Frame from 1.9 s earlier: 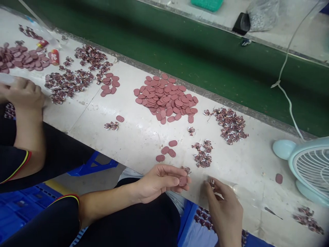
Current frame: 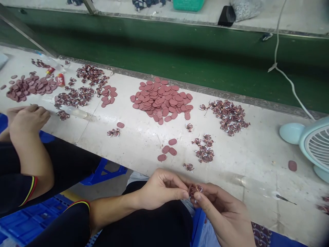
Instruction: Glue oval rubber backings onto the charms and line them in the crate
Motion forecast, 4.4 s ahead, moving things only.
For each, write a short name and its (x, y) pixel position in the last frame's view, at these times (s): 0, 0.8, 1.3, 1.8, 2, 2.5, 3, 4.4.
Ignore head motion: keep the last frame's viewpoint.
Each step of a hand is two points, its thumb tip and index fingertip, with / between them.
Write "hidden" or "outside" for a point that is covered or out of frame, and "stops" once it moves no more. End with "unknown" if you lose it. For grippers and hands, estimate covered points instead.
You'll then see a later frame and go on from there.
clear glue bottle: (260, 188) (260, 188) (260, 188) (260, 188) (260, 188) (260, 188) (260, 188) (263, 223)
red oval rubber backing: (193, 191) (195, 191) (197, 191) (244, 232) (228, 242) (199, 231) (203, 234) hidden
red and silver charm: (195, 192) (198, 192) (199, 192) (245, 233) (229, 242) (198, 231) (203, 233) hidden
red oval rubber backing: (172, 141) (172, 141) (172, 141) (172, 141) (174, 138) (176, 152) (180, 156) (198, 193)
left hand: (191, 196)/(191, 196) (191, 194)/(191, 196) (192, 194)/(193, 192) (176, 142)/(176, 144) (175, 140)/(177, 137) (180, 154)/(183, 148) (186, 156)/(186, 152) (197, 185)/(200, 184)
right hand: (196, 192)/(193, 187) (199, 193)/(198, 187) (201, 194)/(202, 187) (243, 237)/(247, 231) (230, 246)/(228, 242) (196, 225)/(195, 223) (203, 229)/(201, 227) (274, 227)/(248, 202)

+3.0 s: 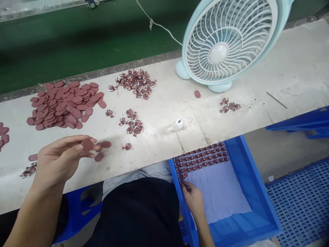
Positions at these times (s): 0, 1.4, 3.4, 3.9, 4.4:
clear glue bottle: (175, 126) (159, 148) hidden hidden hidden
red oval rubber backing: (87, 145) (113, 164) (103, 168) (102, 168) (99, 167)
left hand: (89, 141)/(88, 138) (111, 158)/(126, 154) (105, 171)/(123, 156) (104, 171)/(121, 156) (102, 168)/(118, 155)
right hand: (182, 182)/(183, 182) (153, 146)/(149, 141) unknown

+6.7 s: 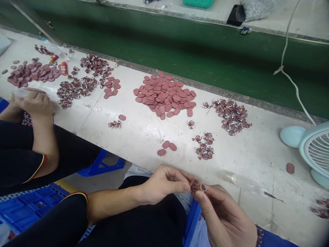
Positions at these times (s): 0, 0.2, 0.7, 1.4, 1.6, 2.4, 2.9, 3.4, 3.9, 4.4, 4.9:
red oval rubber backing: (195, 187) (196, 187) (196, 186) (212, 234) (197, 232) (195, 227) (196, 229) (195, 225) (195, 226) (194, 225) hidden
red and silver charm: (199, 188) (198, 188) (199, 186) (212, 234) (197, 232) (195, 227) (195, 228) (194, 224) (193, 225) (192, 224) (192, 222)
red oval rubber backing: (173, 147) (173, 147) (173, 147) (175, 147) (183, 148) (184, 147) (175, 141) (171, 139) stops
left hand: (193, 190)/(191, 188) (193, 191)/(192, 189) (194, 191)/(191, 191) (176, 148)/(182, 148) (183, 153)/(187, 150) (185, 150)/(187, 139) (174, 143)/(179, 133) (171, 142)/(175, 132) (174, 144)/(178, 132) (173, 143)/(177, 132) (173, 141)/(177, 131)
right hand: (198, 192)/(200, 188) (197, 193)/(198, 188) (195, 190)/(200, 184) (213, 238)/(211, 236) (196, 229)/(196, 228) (192, 224)/(195, 224) (193, 227)/(194, 229) (193, 227)/(195, 230) (194, 227)/(196, 227) (192, 224)/(194, 226) (195, 234)/(195, 237)

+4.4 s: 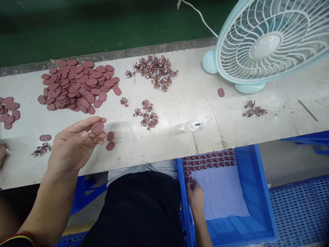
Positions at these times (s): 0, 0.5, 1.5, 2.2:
red oval rubber backing: (97, 128) (95, 128) (90, 126) (83, 133)
left hand: (90, 132)/(97, 118) (87, 131)/(95, 117) (82, 129)/(91, 115) (91, 137)/(101, 124)
right hand: (187, 180)/(190, 181) (192, 185)/(194, 187) (189, 204)/(190, 208) (161, 138)/(161, 135)

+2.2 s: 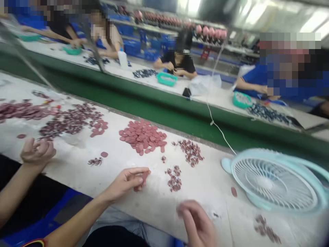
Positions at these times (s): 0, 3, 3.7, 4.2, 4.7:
clear glue bottle: (212, 210) hidden hidden hidden (215, 227)
red oval rubber backing: (145, 176) (161, 220) stops
left hand: (144, 180)/(149, 170) (160, 219)/(166, 215) (160, 220)/(167, 216) (159, 222)/(165, 216) (156, 222)/(162, 214)

